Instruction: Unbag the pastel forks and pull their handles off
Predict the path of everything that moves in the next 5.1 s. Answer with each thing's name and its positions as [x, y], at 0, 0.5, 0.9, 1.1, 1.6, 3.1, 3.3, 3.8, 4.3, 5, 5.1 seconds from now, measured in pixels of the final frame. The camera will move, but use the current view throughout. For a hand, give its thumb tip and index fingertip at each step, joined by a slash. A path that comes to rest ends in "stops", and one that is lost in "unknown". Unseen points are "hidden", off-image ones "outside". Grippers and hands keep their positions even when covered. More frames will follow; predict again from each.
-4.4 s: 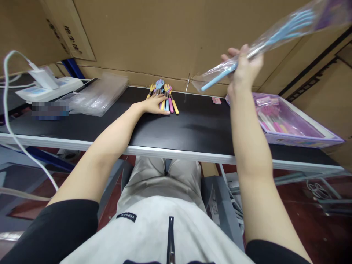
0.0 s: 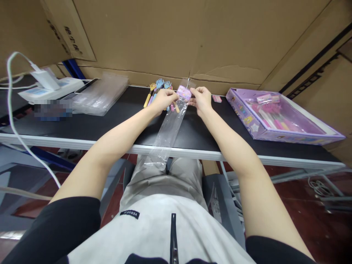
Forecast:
clear plastic sleeve: [171, 126] [164, 123] [159, 123] [157, 122] [156, 121] [160, 118] [160, 118] [159, 119] [160, 117] [173, 100] [179, 94]
purple label card: [184, 93] [183, 91] [180, 91] [179, 90] [176, 90] [221, 91] [220, 93] [217, 98] stops
left hand: [179, 97]/[178, 101] [179, 94]/[177, 98] [172, 93]/[172, 96] [174, 93]/[173, 96] [170, 88]/[169, 94] [165, 89]/[165, 93] [165, 89]/[165, 92] [165, 89]/[165, 94] [164, 88]/[165, 92] [179, 88]/[171, 82] [183, 99]/[176, 83]
right hand: [188, 86]/[194, 90] [186, 87]/[189, 90] [183, 89]/[187, 91] [182, 88]/[186, 90] [177, 91]/[182, 94] [227, 90]/[223, 89] unknown

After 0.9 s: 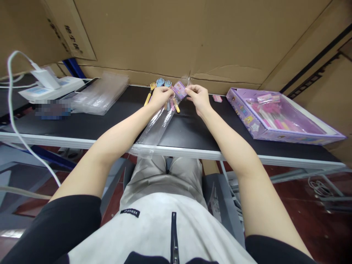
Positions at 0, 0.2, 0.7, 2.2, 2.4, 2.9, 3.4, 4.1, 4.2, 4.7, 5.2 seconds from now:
clear plastic sleeve: [159, 122] [157, 122] [157, 121] [160, 118] [160, 118] [160, 118] [160, 116] [173, 99] [179, 93] [185, 84] [177, 83]
purple label card: [180, 91] [179, 90] [176, 89] [221, 90] [220, 93] [217, 97] stops
left hand: [172, 93]/[172, 95] [174, 92]/[173, 96] [170, 87]/[169, 93] [166, 88]/[165, 93] [165, 88]/[166, 92] [165, 89]/[166, 93] [165, 87]/[165, 91] [179, 88]/[171, 82] [183, 98]/[176, 82] [177, 99]/[179, 83] [174, 99]/[174, 83]
right hand: [183, 89]/[187, 90] [182, 87]/[187, 89] [177, 91]/[183, 94] [227, 89]/[224, 88] unknown

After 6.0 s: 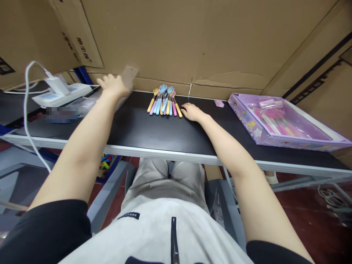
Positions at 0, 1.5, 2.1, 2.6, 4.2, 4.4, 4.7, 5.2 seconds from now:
clear plastic sleeve: [121, 89] [115, 102] [110, 98] [110, 98] [110, 98] [110, 98] [110, 98] hidden
pink hand-shaped fork: [268, 121] [268, 121] [268, 121] [268, 121] hidden hidden [271, 61] [216, 93]
clear plastic sleeve: [268, 120] [268, 120] [268, 120] [268, 120] hidden hidden [277, 54] [224, 89]
pink label card: hidden hidden hidden [264, 104] hidden hidden [317, 13] [258, 75]
left hand: [129, 90]/[118, 80] [138, 99]/[120, 88] [175, 114]/[171, 102] unknown

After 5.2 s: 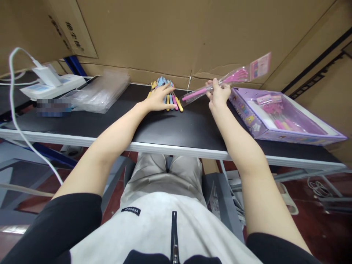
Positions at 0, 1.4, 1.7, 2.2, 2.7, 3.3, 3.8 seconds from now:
pink hand-shaped fork: [216, 86] [194, 88] [194, 90] [154, 81] [156, 82] [165, 91] [167, 86]
clear plastic sleeve: [224, 81] [200, 87] [203, 88] [226, 83] [222, 86] [216, 86] [201, 98]
pink label card: [260, 67] [228, 81] [234, 80] [260, 84] [255, 82] [250, 79] [228, 72]
left hand: [176, 109]/[176, 91] [171, 93]/[174, 92] [169, 93]/[171, 91] [158, 70]/[153, 69] [163, 72]/[156, 71] [164, 101]/[166, 97] [172, 91]/[170, 93]
right hand: [216, 78]/[217, 80] [221, 77]/[211, 80] [230, 82]/[227, 78] [253, 87]/[251, 82] [250, 86]/[248, 80] [244, 87]/[239, 80] [227, 77]/[223, 79]

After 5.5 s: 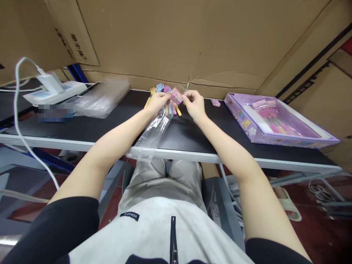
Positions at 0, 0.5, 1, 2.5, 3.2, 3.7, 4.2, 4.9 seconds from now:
clear plastic sleeve: [157, 126] [157, 123] [157, 121] [139, 64] [106, 92] [103, 97] stops
pink label card: [177, 95] [220, 92] [215, 102] stops
left hand: [171, 97]/[169, 101] [166, 96]/[163, 98] [165, 96]/[163, 98] [145, 80]/[146, 57] [113, 96]/[102, 85] unknown
right hand: [178, 94]/[184, 97] [225, 93]/[224, 90] [221, 97]/[224, 91] [195, 97]/[191, 85] [194, 100]/[189, 92] [194, 100]/[188, 93] [192, 102]/[189, 101] unknown

